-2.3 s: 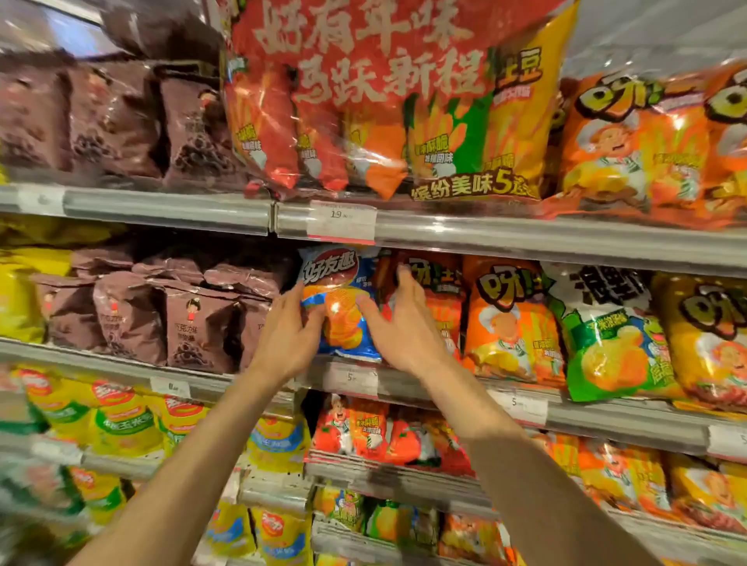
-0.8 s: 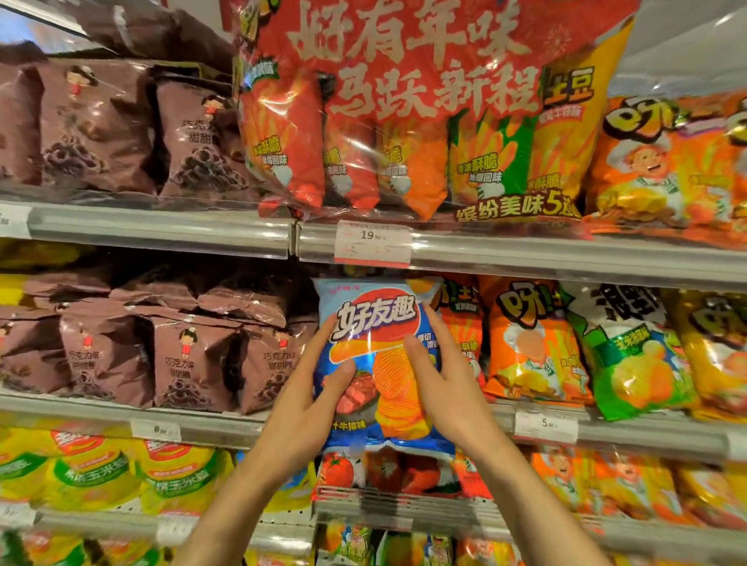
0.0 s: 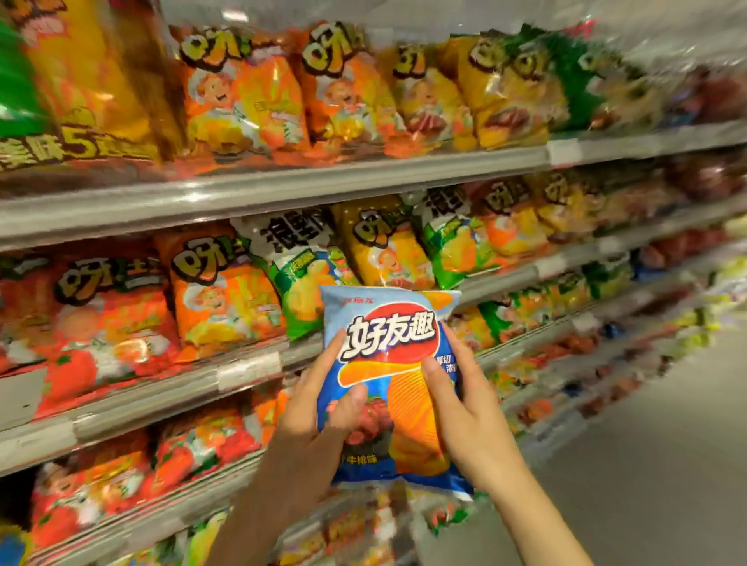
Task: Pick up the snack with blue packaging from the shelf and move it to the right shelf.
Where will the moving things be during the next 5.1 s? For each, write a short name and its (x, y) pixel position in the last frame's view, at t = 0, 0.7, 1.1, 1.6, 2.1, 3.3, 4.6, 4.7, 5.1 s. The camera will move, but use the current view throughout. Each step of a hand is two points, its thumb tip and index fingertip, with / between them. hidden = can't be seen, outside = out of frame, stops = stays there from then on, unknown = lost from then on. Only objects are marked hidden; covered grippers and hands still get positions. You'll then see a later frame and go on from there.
blue chip bag: (391, 385) (680, 279) (716, 226) (736, 205) (729, 189) (693, 188) (674, 186) stops
green potato stick bag: hidden (652, 183) (652, 183) (652, 183) (652, 183) (652, 184) (719, 184) stops
left hand: (364, 388)/(345, 334) (653, 275)/(613, 247) (685, 231)/(668, 211) (714, 208)/(700, 190) (721, 191)/(706, 175) (692, 189)/(680, 172) (675, 185)/(648, 181) (675, 188)/(647, 182) (683, 188)/(659, 176)
right hand: (430, 355)/(436, 319) (685, 271)/(676, 252) (726, 226)/(724, 215) (742, 206)/(736, 198) (720, 188)/(710, 177) (651, 182)/(657, 164) (713, 186)/(725, 164) stops

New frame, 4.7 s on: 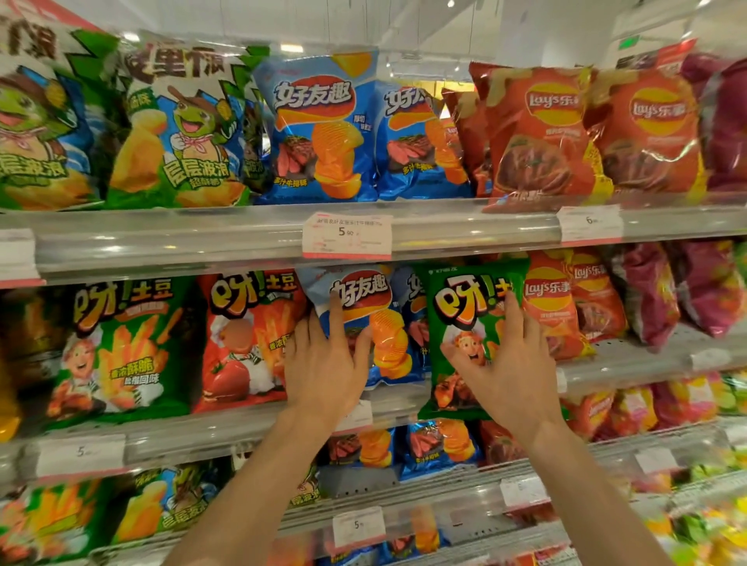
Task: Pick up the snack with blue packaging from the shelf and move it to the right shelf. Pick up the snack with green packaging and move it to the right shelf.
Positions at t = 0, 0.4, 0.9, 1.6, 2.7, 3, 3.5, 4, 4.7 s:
blue chip bag: (368, 324) (361, 324) (360, 326) (328, 323) (328, 323) hidden hidden hidden hidden
green potato stick bag: (476, 338) (470, 337) (468, 342) (412, 366) (33, 527) outside outside outside outside
left hand: (365, 331)/(332, 305) (379, 334)/(354, 296) (380, 336)/(359, 299) (396, 339)/(377, 313) outside outside outside outside outside
right hand: (443, 344)/(510, 293) (440, 344)/(505, 293) (437, 349)/(505, 296) (401, 377)/(457, 307) (54, 480)/(122, 420) outside outside outside outside

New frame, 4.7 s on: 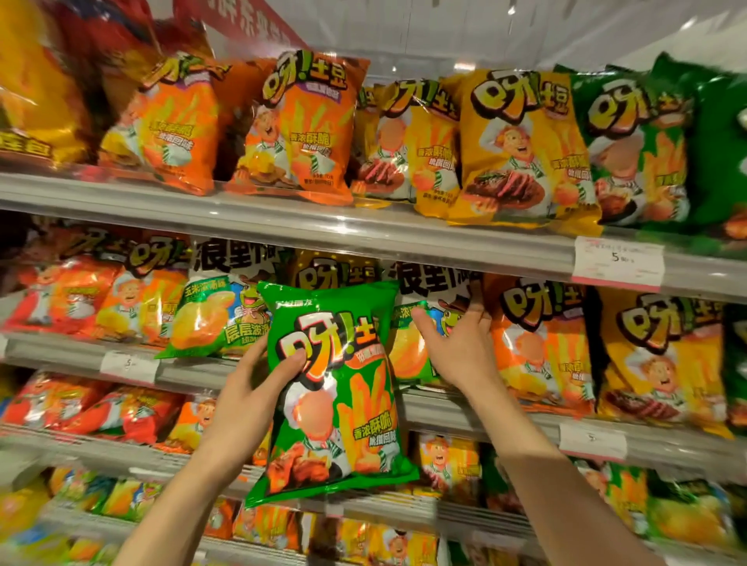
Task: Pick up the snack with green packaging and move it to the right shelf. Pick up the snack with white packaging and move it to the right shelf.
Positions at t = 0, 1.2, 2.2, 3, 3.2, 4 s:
green potato stick bag: (333, 391) (357, 354) (453, 333) (418, 327) stops
white and green corn snack bag: (426, 321) (490, 377) (568, 405) (544, 401) (528, 406) outside
left hand: (301, 351)/(270, 317) (328, 318)/(336, 312) (442, 310)/(417, 288) (496, 392)/(488, 339) (511, 419)/(479, 343) outside
right hand: (414, 308)/(475, 301) (486, 361)/(552, 316) (566, 402)/(632, 359) (546, 395)/(612, 358) (525, 402)/(584, 369) outside

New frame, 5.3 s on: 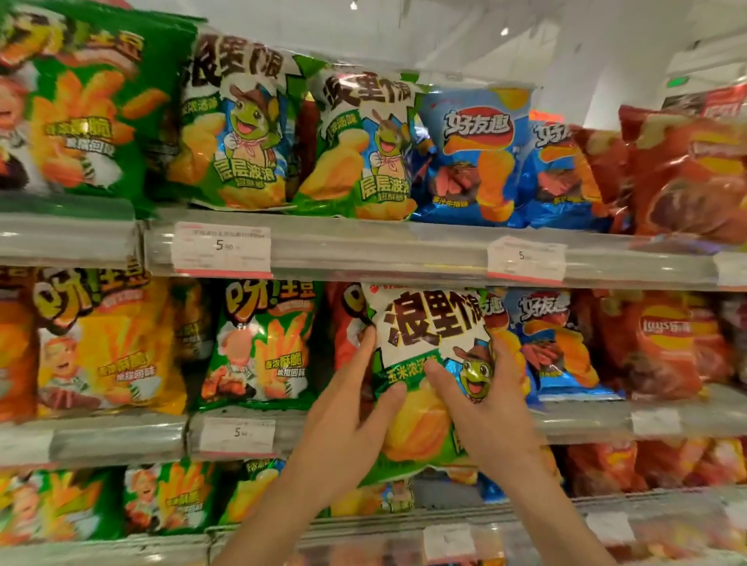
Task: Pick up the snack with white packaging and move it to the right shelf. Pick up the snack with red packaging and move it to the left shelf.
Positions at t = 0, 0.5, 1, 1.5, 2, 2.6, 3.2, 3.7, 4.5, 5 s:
white and green corn snack bag: (430, 376) (468, 372) (493, 369) (504, 371) (494, 370) (374, 327) (366, 336) (366, 334) (380, 332) (380, 332)
red potato stick bag: (348, 327) (384, 341) (393, 339) (411, 340) (399, 358) (269, 380) (282, 375) (289, 377) (323, 468) outside
left hand: (405, 385)/(372, 317) (401, 359)/(360, 315) (398, 344)/(369, 297) (411, 342)/(380, 290) (398, 379)/(360, 312) (268, 423)/(211, 354) (275, 425)/(225, 349) (284, 415)/(234, 350) (291, 503)/(238, 429) outside
right hand: (435, 367)/(491, 325) (495, 360)/(538, 323) (530, 363)/(566, 327) (536, 365)/(580, 331) (530, 361)/(573, 328) (382, 309)/(435, 286) (359, 348)/(376, 304) (372, 339)/(387, 299) (359, 443)/(354, 406) outside

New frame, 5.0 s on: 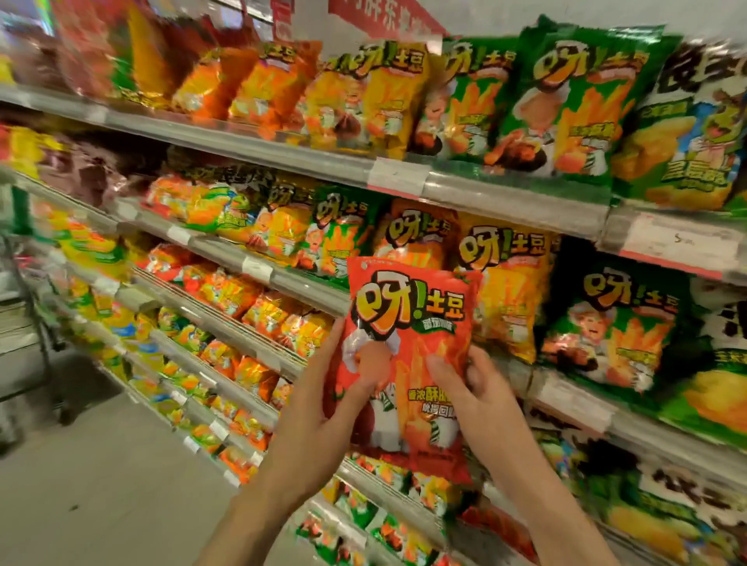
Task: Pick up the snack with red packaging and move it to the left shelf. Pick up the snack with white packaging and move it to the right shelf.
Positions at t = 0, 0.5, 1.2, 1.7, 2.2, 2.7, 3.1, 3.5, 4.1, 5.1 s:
red potato stick bag: (405, 364) (141, 262) (107, 174) (131, 163) (164, 175) (192, 188) (175, 181) (162, 170) (128, 154) (102, 142)
white and green corn snack bag: (230, 204) (230, 204) (230, 204) (230, 204) (223, 199) (212, 192) (178, 183) (135, 174) (137, 184) (133, 184)
left hand: (375, 372)/(347, 315) (158, 296)/(140, 258) (115, 203)/(104, 180) (164, 180)/(186, 178) (218, 195)/(218, 190) (208, 179)/(208, 171) (171, 172)/(179, 166) (131, 170)/(137, 167) (131, 186)/(132, 175) (119, 182)/(134, 178)
right hand: (432, 353)/(438, 334) (208, 277)/(234, 272) (149, 188)/(180, 195) (219, 207)/(215, 200) (219, 191)/(277, 212) (256, 208)/(289, 214) (243, 205)/(271, 208) (229, 183)/(264, 191) (193, 193)/(220, 180) (173, 182)/(204, 173)

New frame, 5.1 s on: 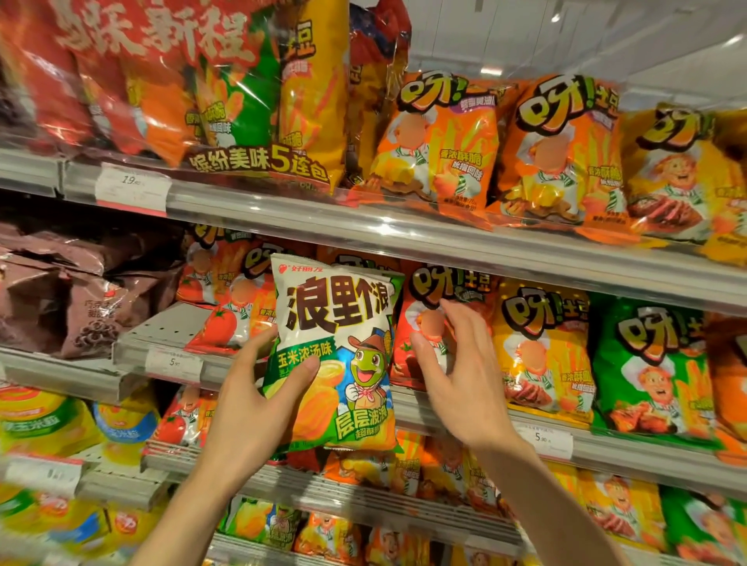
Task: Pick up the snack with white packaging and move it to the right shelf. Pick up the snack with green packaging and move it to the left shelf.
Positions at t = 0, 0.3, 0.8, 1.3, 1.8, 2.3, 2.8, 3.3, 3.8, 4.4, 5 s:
white and green corn snack bag: (333, 354) (356, 366) (440, 395) (708, 487) outside outside outside outside outside outside outside
left hand: (316, 361)/(282, 325) (336, 370)/(306, 335) (493, 426)/(445, 375) outside outside outside outside outside outside outside outside
right hand: (419, 333)/(439, 298) (387, 363)/(415, 316) (529, 417)/(567, 374) outside outside outside outside outside outside outside outside

